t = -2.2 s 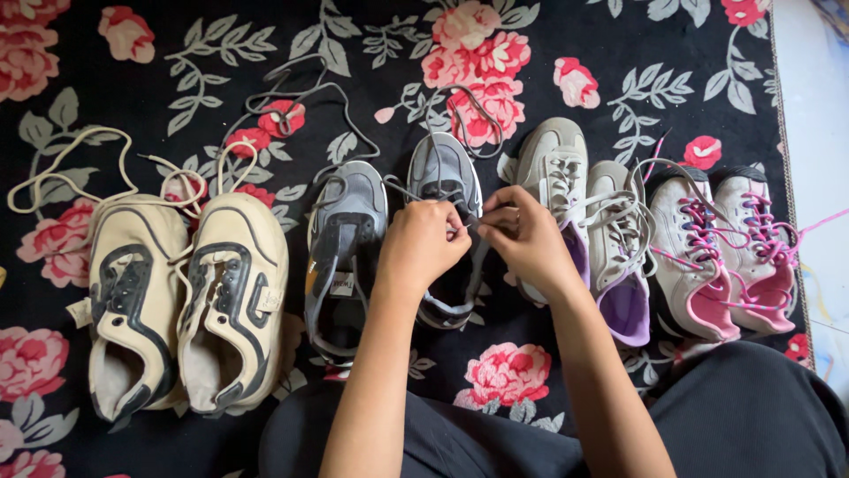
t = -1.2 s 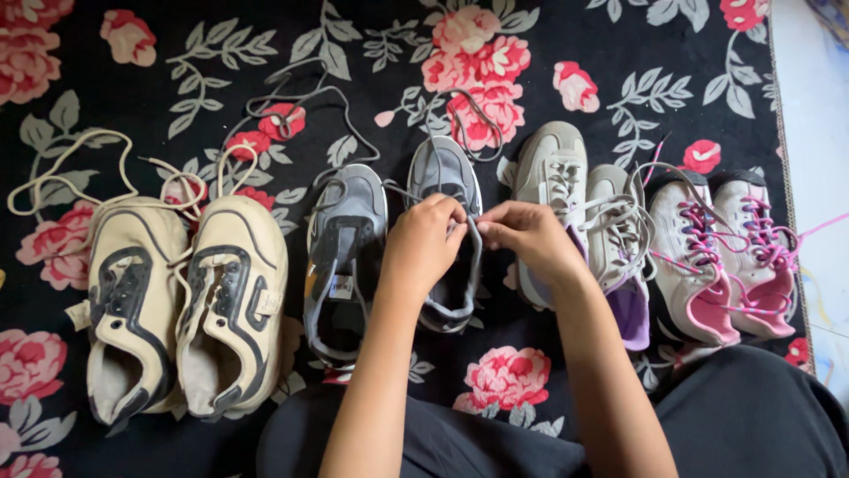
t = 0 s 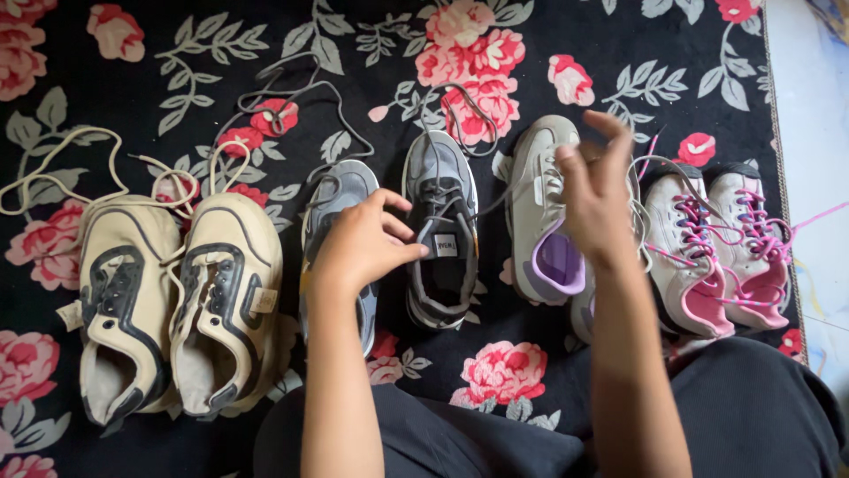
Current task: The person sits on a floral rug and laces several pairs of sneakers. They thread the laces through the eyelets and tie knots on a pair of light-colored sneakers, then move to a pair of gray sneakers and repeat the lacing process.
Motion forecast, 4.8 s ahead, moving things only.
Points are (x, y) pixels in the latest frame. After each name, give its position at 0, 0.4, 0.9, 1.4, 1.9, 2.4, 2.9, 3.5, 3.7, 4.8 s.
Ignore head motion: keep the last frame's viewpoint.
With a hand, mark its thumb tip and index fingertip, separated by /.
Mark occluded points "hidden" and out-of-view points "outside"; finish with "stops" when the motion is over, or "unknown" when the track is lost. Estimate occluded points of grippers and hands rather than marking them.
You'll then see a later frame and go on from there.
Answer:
gray shoelace: (458, 207) (437, 202) (438, 203) (436, 204) (452, 191) (439, 209) (448, 190) (436, 189) (435, 187) (458, 201)
left hand: (422, 256)/(407, 209) (417, 253)/(412, 205) (419, 250)/(419, 213) (425, 221)/(414, 226) (428, 208)/(429, 207) (359, 173)/(334, 148) (429, 182)/(438, 170) (284, 169)/(312, 158) (260, 173)/(280, 150) (455, 199)/(464, 180)
right hand: (575, 156)/(581, 140) (448, 236)/(442, 221) (436, 246)/(438, 237) (436, 251)/(437, 224) (537, 136)/(517, 132) (454, 188)/(459, 184) (481, 119)/(477, 117) (487, 175)/(488, 168) (496, 161)/(493, 156) (476, 223)/(482, 217)

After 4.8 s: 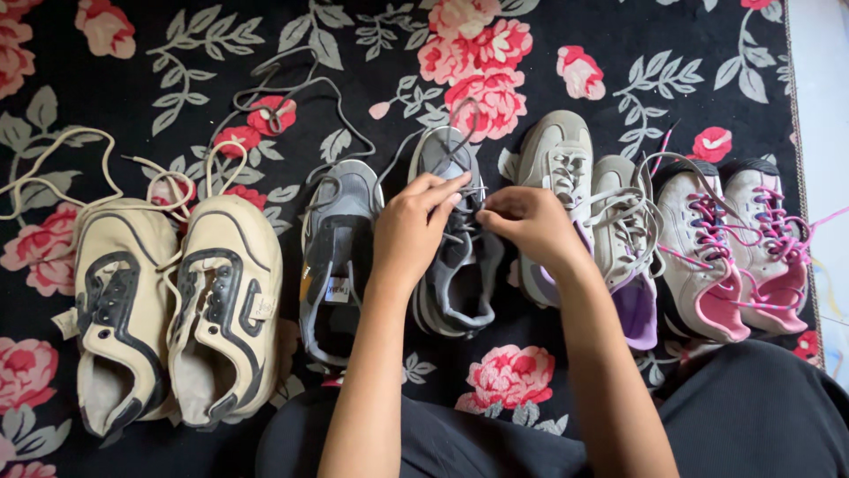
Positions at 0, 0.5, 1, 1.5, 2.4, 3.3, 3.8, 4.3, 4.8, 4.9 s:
left hand: (458, 194)/(467, 175) (440, 189)/(443, 183) (449, 204)/(444, 204) (455, 209)/(449, 209) (462, 210)/(454, 210) (469, 205)/(460, 204) (460, 206)/(452, 204) (462, 216)/(457, 214) (463, 210)/(457, 210) (463, 207)/(457, 209)
right hand: (479, 218)/(485, 211) (490, 214)/(482, 207) (482, 208)/(477, 209) (486, 216)/(484, 216) (486, 214)/(482, 215) (487, 216)/(481, 214) (476, 234)/(482, 234) (485, 232)/(478, 220) stops

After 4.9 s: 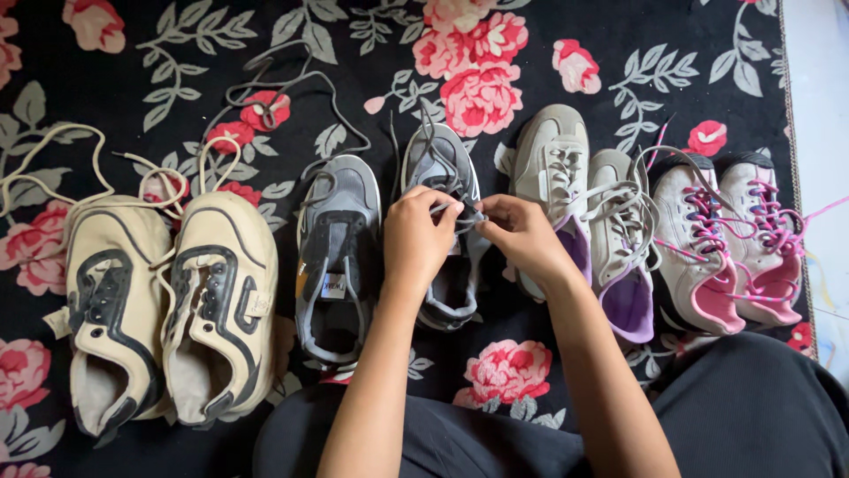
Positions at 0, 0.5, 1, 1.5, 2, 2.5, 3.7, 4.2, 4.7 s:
gray shoelace: (452, 197) (458, 192) (475, 208) (461, 199) (459, 195) (454, 190) (446, 198) (443, 199) (438, 197)
left hand: (460, 202)/(454, 204) (466, 206)/(459, 204) (441, 196)/(428, 189) (455, 201)/(447, 190) (455, 222)/(423, 220) (426, 225)/(420, 229) (418, 220)/(415, 228) (424, 223)/(419, 220) (422, 220)/(420, 218)
right hand: (478, 225)/(474, 212) (489, 204)/(476, 209) (662, 103)/(660, 103) (572, 111)/(560, 115) (494, 202)/(496, 166) (490, 179)/(494, 151) (452, 229)/(458, 211) (446, 229)/(452, 211) (438, 227)/(447, 205)

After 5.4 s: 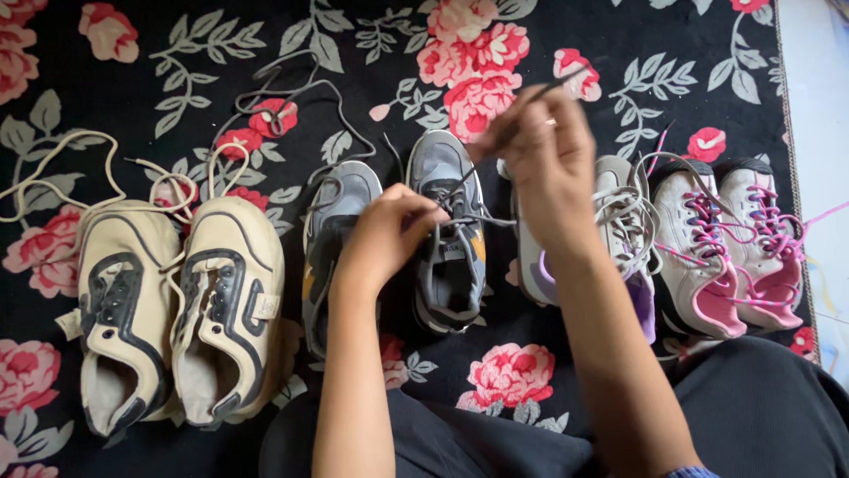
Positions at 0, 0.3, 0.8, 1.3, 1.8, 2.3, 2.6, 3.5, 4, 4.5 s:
gray shoelace: (458, 199) (435, 204) (454, 191) (443, 203) (452, 209) (454, 191) (445, 189) stops
left hand: (444, 204)/(435, 198) (422, 166)/(426, 159) (442, 202)/(438, 200) (423, 167)/(424, 144) (450, 192)/(459, 188) (471, 221)/(476, 206) (485, 224)/(477, 212) (486, 228)/(476, 217) stops
right hand: (521, 123)/(502, 131) (438, 213)/(434, 192) (479, 137)/(474, 121) (457, 175)/(453, 169) (457, 246)/(478, 216) (487, 227)/(485, 222) (493, 224)/(494, 217) (492, 226)/(493, 218) (494, 224)/(492, 220) (495, 220)/(491, 222)

